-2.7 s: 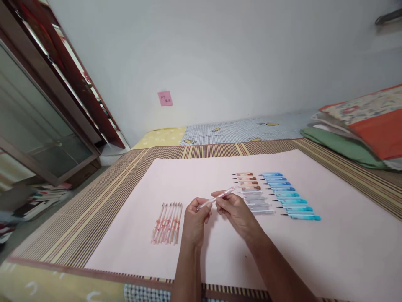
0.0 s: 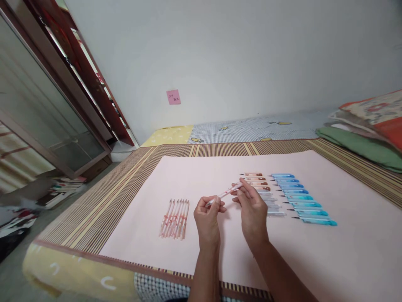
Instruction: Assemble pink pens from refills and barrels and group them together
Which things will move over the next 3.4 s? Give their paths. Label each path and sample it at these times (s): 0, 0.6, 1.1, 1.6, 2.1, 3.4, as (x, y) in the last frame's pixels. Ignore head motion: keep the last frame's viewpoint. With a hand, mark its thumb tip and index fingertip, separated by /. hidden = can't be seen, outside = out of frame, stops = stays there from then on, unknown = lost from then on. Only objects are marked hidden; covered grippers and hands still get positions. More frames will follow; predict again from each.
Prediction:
pink pen: (224, 194) (222, 193) (222, 192) (219, 194) (201, 213) (189, 221)
left hand: (219, 196)/(217, 199) (216, 195)/(213, 198) (215, 195)/(213, 199) (205, 195)/(204, 199) (191, 197)/(192, 199) (150, 207)/(149, 205)
right hand: (238, 188)/(239, 179) (241, 186)/(240, 182) (239, 189)/(243, 178) (234, 187)/(233, 190) (204, 224)/(209, 225) (192, 243)/(185, 234)

